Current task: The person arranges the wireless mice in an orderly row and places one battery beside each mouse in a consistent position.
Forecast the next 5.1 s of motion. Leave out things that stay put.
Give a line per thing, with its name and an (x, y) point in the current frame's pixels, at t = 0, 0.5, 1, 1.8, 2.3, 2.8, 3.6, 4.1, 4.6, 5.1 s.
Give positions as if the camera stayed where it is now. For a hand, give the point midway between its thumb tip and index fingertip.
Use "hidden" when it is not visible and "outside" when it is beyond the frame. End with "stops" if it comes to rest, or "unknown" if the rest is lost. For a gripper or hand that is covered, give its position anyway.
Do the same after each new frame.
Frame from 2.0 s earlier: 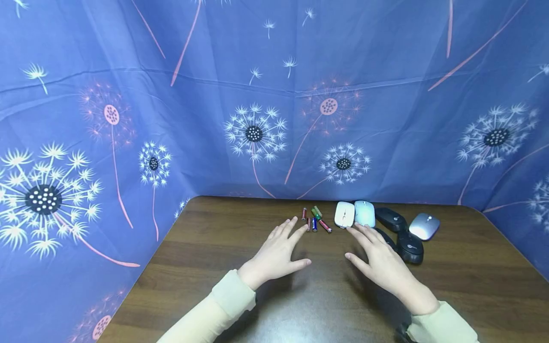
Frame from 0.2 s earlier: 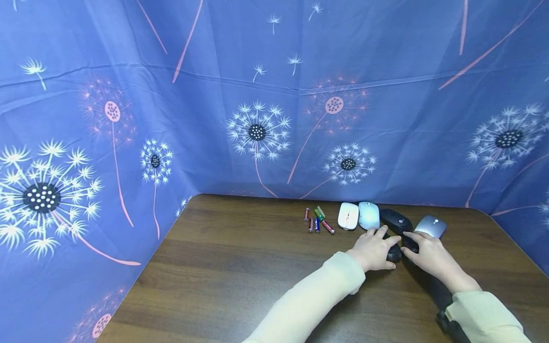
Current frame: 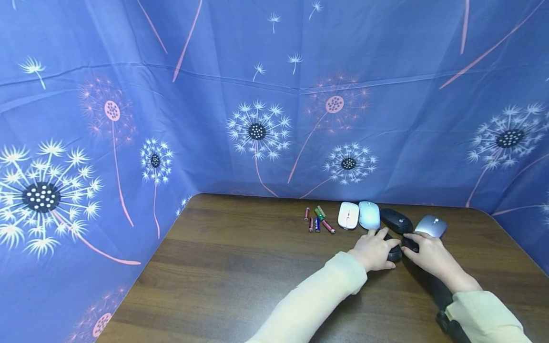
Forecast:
black wireless mouse: (389, 248) (388, 252) (385, 253) (380, 255) (375, 255) (363, 257) (344, 257) (324, 256) (300, 251) (278, 247)
left hand: (408, 257) (406, 262) (404, 264) (397, 265) (392, 266) (379, 269) (361, 269) (339, 265) (315, 260) (290, 256)

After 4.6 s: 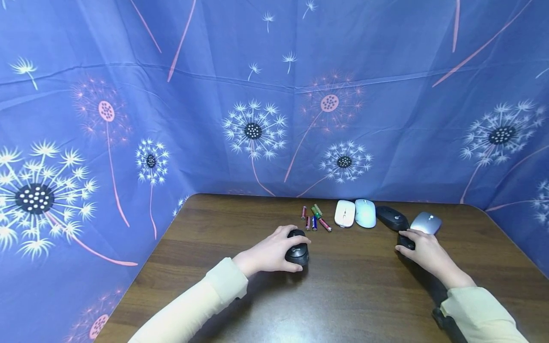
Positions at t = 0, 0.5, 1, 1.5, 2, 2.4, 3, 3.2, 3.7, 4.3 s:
black wireless mouse: (297, 249) (275, 246) (267, 244) stops
left hand: (311, 258) (287, 254) (279, 252) (278, 251) (279, 251) (279, 251) (283, 249) (288, 245) (309, 235) (332, 224)

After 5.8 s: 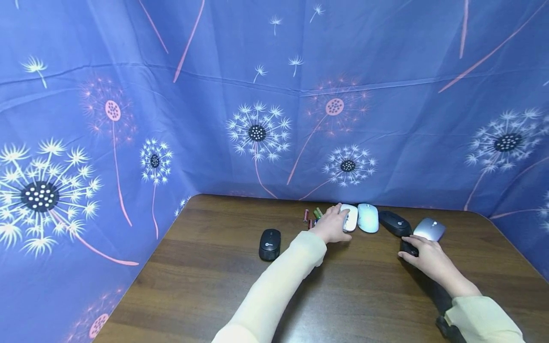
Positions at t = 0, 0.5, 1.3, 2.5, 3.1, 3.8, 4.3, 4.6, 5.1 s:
left hand: (357, 225) (358, 229) (357, 230) (362, 231) (366, 233) (360, 230) (357, 229) (356, 229) (362, 228)

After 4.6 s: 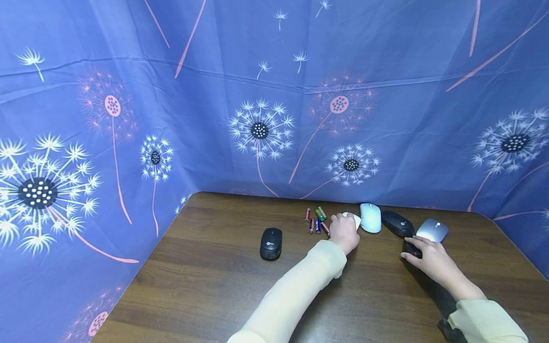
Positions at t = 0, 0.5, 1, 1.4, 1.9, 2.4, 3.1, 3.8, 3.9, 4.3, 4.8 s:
white wireless mouse: (350, 222) (354, 221) (356, 221) (357, 222) (350, 233) (335, 244) (326, 255) stops
left hand: (359, 229) (365, 229) (364, 227) (364, 228) (353, 237) (339, 249) (330, 259) stops

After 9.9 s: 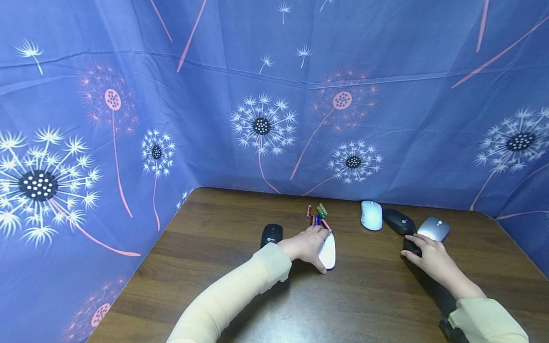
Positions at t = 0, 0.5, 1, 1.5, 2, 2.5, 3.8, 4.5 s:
left hand: (334, 254) (334, 253) (328, 252) (299, 241) (280, 239) stops

